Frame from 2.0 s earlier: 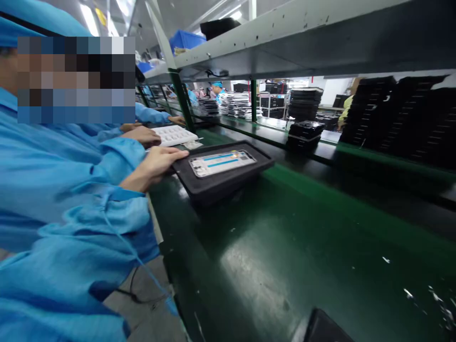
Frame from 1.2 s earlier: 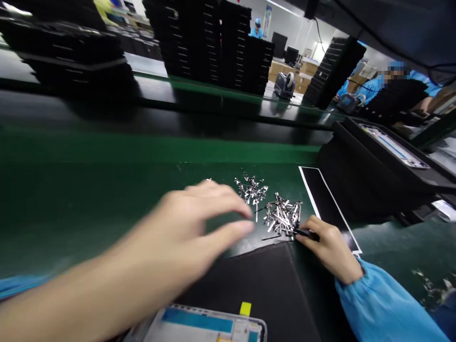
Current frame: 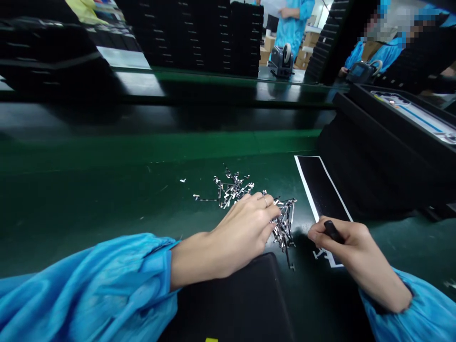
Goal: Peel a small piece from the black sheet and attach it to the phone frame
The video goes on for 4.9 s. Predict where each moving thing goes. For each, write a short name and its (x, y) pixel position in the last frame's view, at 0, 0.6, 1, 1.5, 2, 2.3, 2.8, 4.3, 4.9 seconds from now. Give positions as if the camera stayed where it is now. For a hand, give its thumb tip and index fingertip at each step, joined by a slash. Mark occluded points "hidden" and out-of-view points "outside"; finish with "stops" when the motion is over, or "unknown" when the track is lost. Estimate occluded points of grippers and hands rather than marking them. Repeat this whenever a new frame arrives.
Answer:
black tweezers: (331, 231) (388, 283) (367, 281) (388, 278) (435, 294) (455, 312) (449, 307) (432, 301) (430, 325)
small thin black-and-silver strip: hidden hidden hidden (341, 263) (346, 281) hidden hidden (345, 285) (349, 283)
left hand: (274, 223)/(278, 223) (276, 270)/(290, 270) (300, 266)/(316, 280) (354, 275)/(346, 273) (348, 278)/(349, 296) (336, 299)/(345, 297) unknown
right hand: (310, 230)/(318, 248) (354, 275)/(349, 283) (343, 277)/(334, 278) (346, 277)/(344, 291) (395, 281)/(381, 288) (411, 303)/(402, 306) (408, 296)/(399, 285) (399, 286)/(397, 286) (387, 307)/(388, 301)

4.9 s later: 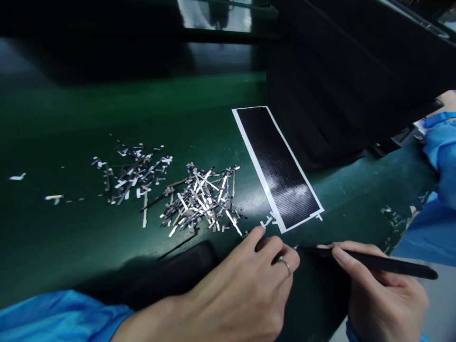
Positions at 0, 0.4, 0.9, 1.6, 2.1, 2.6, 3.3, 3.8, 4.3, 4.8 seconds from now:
black tweezers: (369, 260) (367, 261) (367, 261) (368, 262) (370, 263) (370, 264) (372, 265) (318, 291) (328, 318) (300, 317)
small thin black-and-silver strip: (296, 248) (296, 247) (296, 248) hidden hidden hidden (297, 249) (286, 253) (270, 260) (241, 271)
left hand: (258, 297)/(292, 262) (258, 298)/(291, 263) (252, 299)/(288, 269) (290, 279)/(300, 254) (290, 281)/(301, 254) (292, 280)/(297, 259) (292, 277)/(291, 270) (256, 275)/(288, 251) (255, 264)/(284, 249) (242, 295)/(243, 341)
right hand: (333, 254)/(336, 247) (330, 252)/(332, 248) (330, 251)/(332, 249) (329, 251)/(328, 249) (329, 250)/(328, 248) (330, 251)/(330, 252) (328, 254)/(329, 251) (312, 274)/(293, 267) (306, 283)/(294, 297) (243, 308)/(246, 327)

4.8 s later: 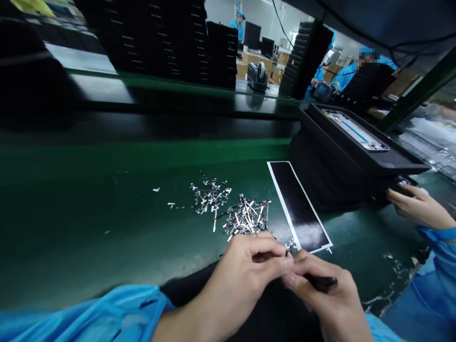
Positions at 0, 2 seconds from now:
left hand: (291, 260)/(292, 283) (155, 340)/outside

